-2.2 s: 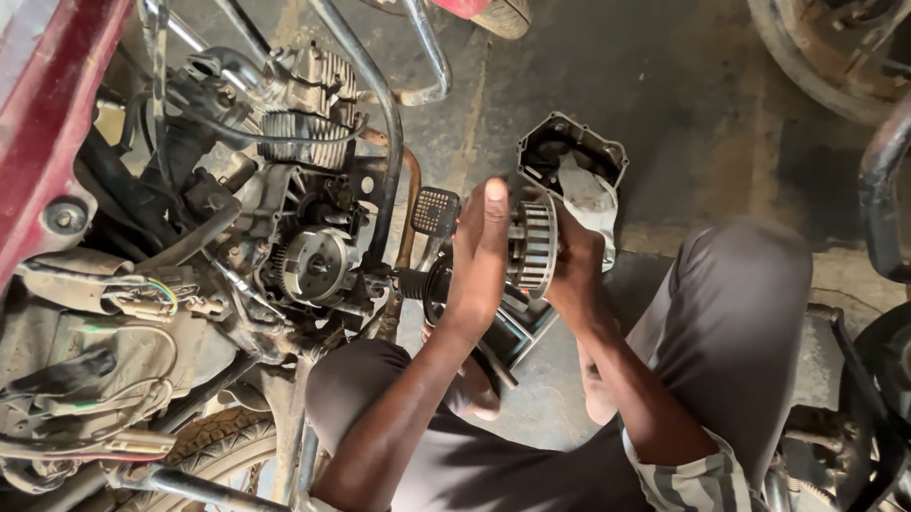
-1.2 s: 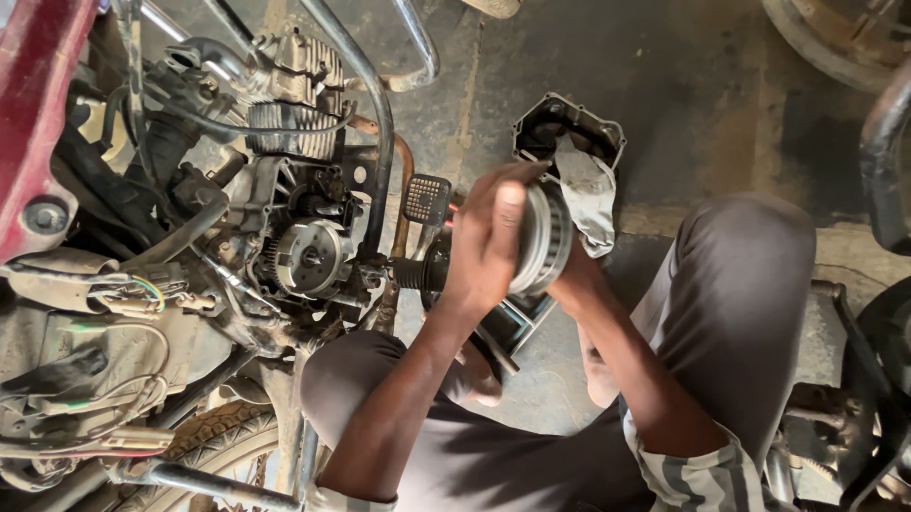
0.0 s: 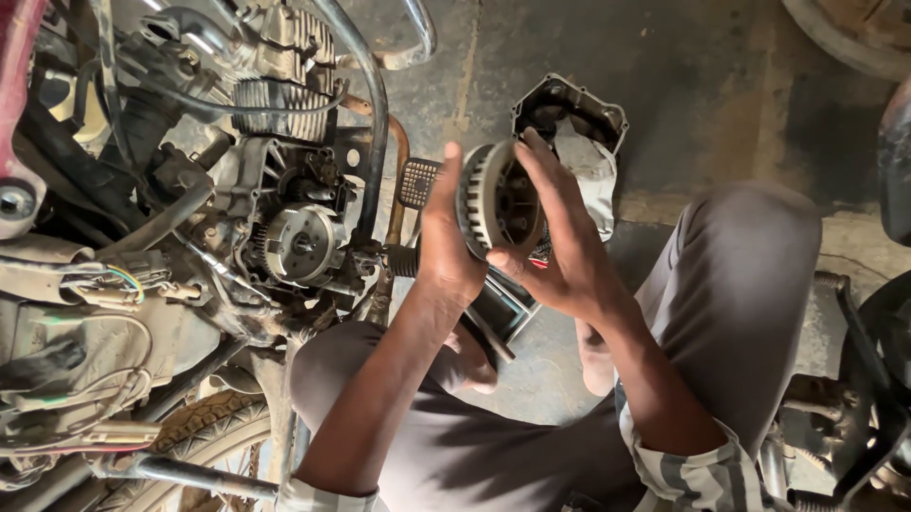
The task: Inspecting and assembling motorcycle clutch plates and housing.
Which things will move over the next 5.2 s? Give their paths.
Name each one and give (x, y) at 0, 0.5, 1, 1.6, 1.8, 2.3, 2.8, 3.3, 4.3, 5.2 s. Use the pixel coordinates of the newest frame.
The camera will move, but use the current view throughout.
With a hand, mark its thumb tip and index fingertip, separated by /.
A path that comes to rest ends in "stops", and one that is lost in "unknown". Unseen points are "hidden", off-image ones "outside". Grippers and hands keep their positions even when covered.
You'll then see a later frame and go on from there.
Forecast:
round silver clutch hub and pressure plate assembly: (500, 205) (506, 206) (504, 207) (549, 205) (566, 219) (556, 220) (549, 216) (514, 180) (522, 183) (530, 183)
left hand: (445, 152)/(499, 156) (475, 167)/(511, 148) (506, 167)/(525, 146) (550, 207)/(548, 151) (557, 235)/(564, 173) (548, 232)/(553, 180) (543, 226)/(544, 183) (491, 183)/(492, 147) (487, 170)/(491, 148) (520, 192)/(514, 146)
right hand: (488, 258)/(523, 144) (496, 252)/(527, 145) (501, 241)/(527, 142) (591, 186)/(560, 172) (612, 226)/(601, 190) (616, 200)/(588, 189) (613, 184)/(581, 186) (568, 197)/(550, 182) (577, 187)/(550, 172) (580, 185)/(553, 159)

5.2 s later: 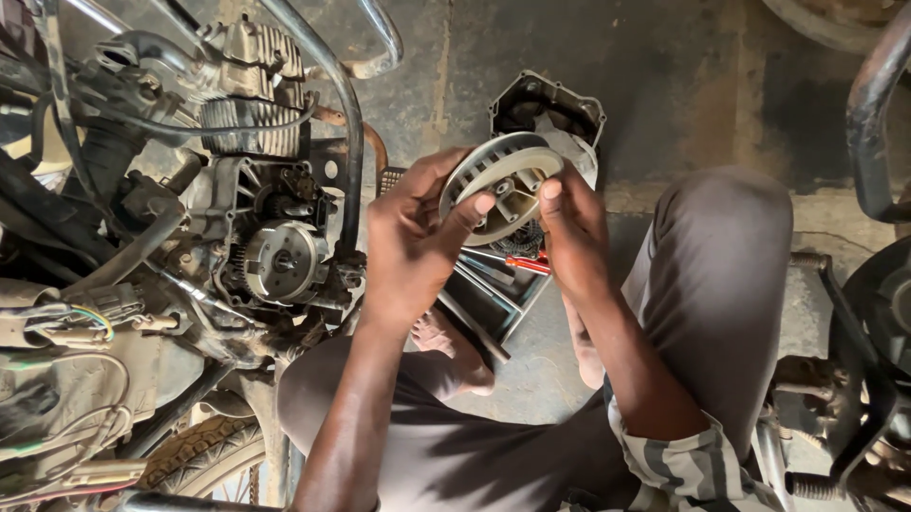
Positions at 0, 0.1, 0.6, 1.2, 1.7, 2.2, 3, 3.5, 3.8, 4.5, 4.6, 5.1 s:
round silver clutch hub and pressure plate assembly: (501, 189) (504, 190) (490, 186) (525, 187) stops
left hand: (490, 200)/(480, 153) (492, 201)/(480, 156) (494, 190)/(471, 161) (524, 205)/(504, 161) (561, 252)/(510, 134) (549, 268)/(522, 140) (542, 267)/(514, 135) (535, 267)/(516, 134) (542, 267)/(515, 135) (542, 265)/(523, 135) (548, 267)/(523, 136) (560, 269)/(507, 125)
right hand: (552, 187)/(524, 162) (556, 186)/(526, 156) (505, 214)/(537, 133) (559, 214)/(524, 159) (602, 203)/(535, 172) (606, 193)/(537, 162) (598, 193)/(535, 164) (595, 194)/(535, 164) (594, 197)/(539, 164) (592, 193)/(537, 165) (594, 195)/(535, 166) (592, 201)/(539, 168)

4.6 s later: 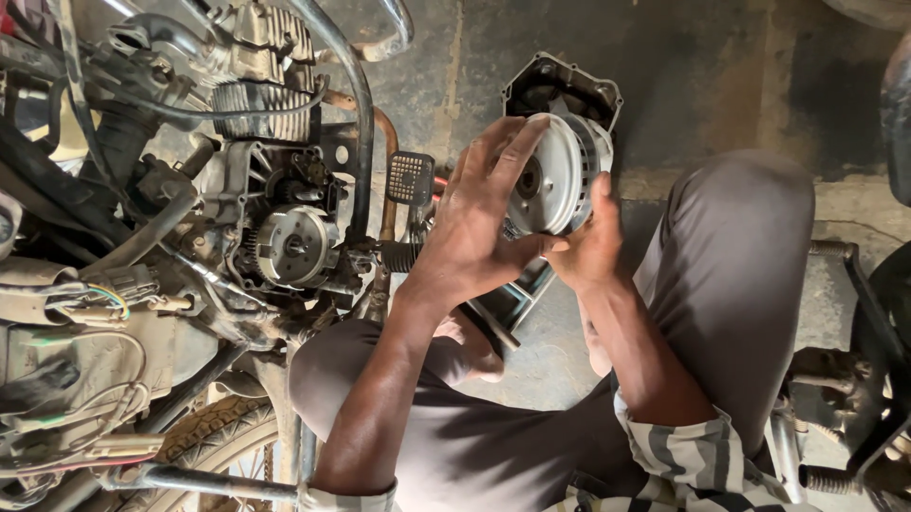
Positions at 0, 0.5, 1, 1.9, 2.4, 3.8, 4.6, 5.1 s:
round silver clutch hub and pressure plate assembly: (548, 176) (541, 176) (544, 178) (541, 174) (544, 176) (529, 188) (535, 187) (546, 186)
left hand: (562, 254)/(540, 118) (574, 256)/(524, 106) (569, 258)/(529, 105) (559, 250)/(510, 120) (561, 246)/(501, 117) (592, 221)/(516, 126) (588, 227)/(516, 125) (594, 228)/(527, 124)
right hand: (611, 180)/(550, 150) (609, 186)/(554, 152) (604, 196)/(546, 160) (615, 184)/(558, 141) (615, 185)/(556, 141) (593, 199)/(517, 147) (597, 201)/(516, 157) (606, 201)/(534, 159)

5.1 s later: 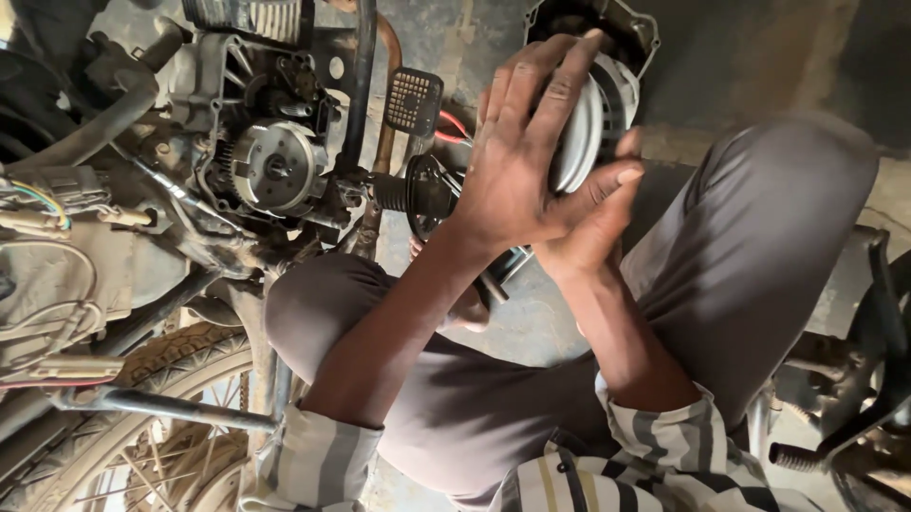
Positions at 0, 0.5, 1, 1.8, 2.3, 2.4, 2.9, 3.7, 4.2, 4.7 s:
round silver clutch hub and pressure plate assembly: (585, 122) (581, 124) (575, 124) (582, 118) (561, 137) (573, 127) (584, 130) (567, 127) (558, 115) (603, 140)
left hand: (640, 174)/(585, 34) (640, 179)/(583, 31) (630, 179)/(570, 36) (627, 172)/(561, 31) (624, 186)/(569, 54) (628, 179)/(569, 41) (640, 192)/(570, 35) (617, 197)/(558, 46) (601, 143)/(549, 31) (636, 167)/(591, 57)
right hand: (649, 149)/(568, 95) (655, 155)/(579, 98) (657, 144)/(566, 92) (647, 140)/(564, 99) (635, 152)/(551, 99) (643, 160)/(568, 105) (670, 147)/(583, 95) (520, 191)/(643, 138) (606, 192)/(557, 109) (600, 220)/(584, 146)

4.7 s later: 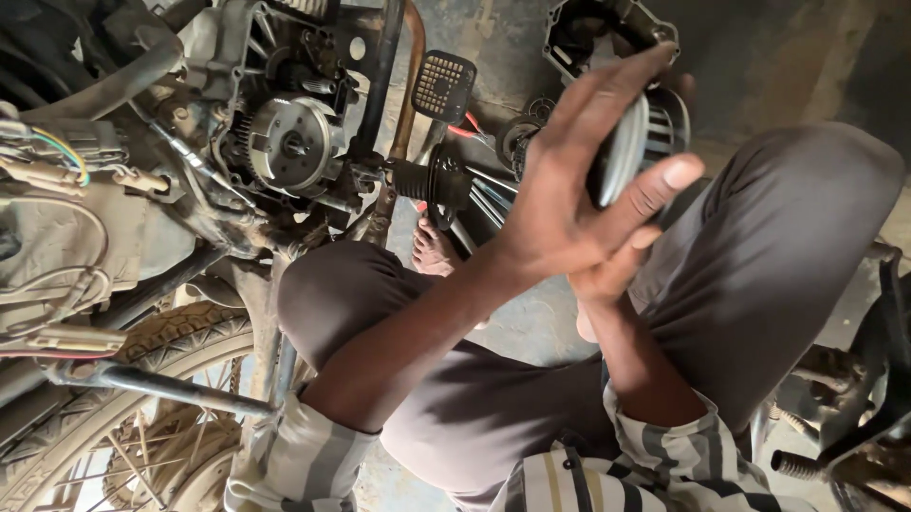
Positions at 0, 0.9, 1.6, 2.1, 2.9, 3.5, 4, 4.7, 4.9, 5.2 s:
round silver clutch hub and pressure plate assembly: (638, 145) (634, 141) (648, 155) (625, 153) (649, 145) (640, 145) (648, 147) (634, 159) (633, 161) (622, 180)
left hand: (684, 175)/(646, 59) (679, 153)/(630, 59) (701, 185)/(637, 60) (679, 161)/(610, 64) (712, 208)/(633, 56) (679, 168)/(633, 60) (686, 163)/(652, 55) (692, 178)/(658, 70) (698, 191)/(664, 73) (704, 212)/(678, 86)
right hand: (623, 226)/(607, 150) (639, 292)/(633, 240) (643, 206)/(637, 158) (676, 195)/(650, 133) (723, 156)/(642, 95) (712, 141)/(635, 90) (704, 134)/(634, 94) (659, 161)/(633, 152) (653, 167)/(639, 147) (615, 200)/(613, 172)

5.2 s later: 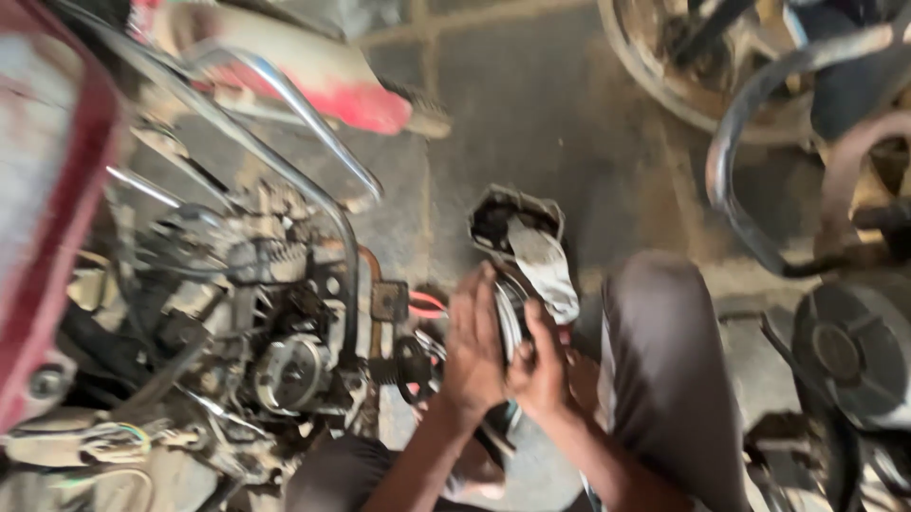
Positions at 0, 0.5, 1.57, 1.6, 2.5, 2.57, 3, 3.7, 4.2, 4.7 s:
round silver clutch hub and pressure plate assembly: (508, 321) (500, 321) (398, 241) (394, 236) (392, 232) (393, 233) (392, 232) (386, 237) (412, 238) (409, 232)
left hand: (529, 337)/(484, 271) (515, 332)/(474, 278) (386, 248)/(354, 204) (385, 247)/(354, 201) (413, 254)/(361, 192) (413, 254)/(361, 191) (411, 247)/(362, 193) (402, 257)/(359, 194) (411, 241)/(387, 196) (414, 238)/(383, 195)
right hand: (531, 331)/(524, 311) (533, 311)/(517, 309) (415, 207)/(389, 206) (421, 207)/(394, 204) (415, 218)/(390, 183) (409, 218)/(383, 183) (402, 211)/(381, 183) (396, 219)/(375, 187) (415, 208)/(402, 190) (412, 209)/(399, 190)

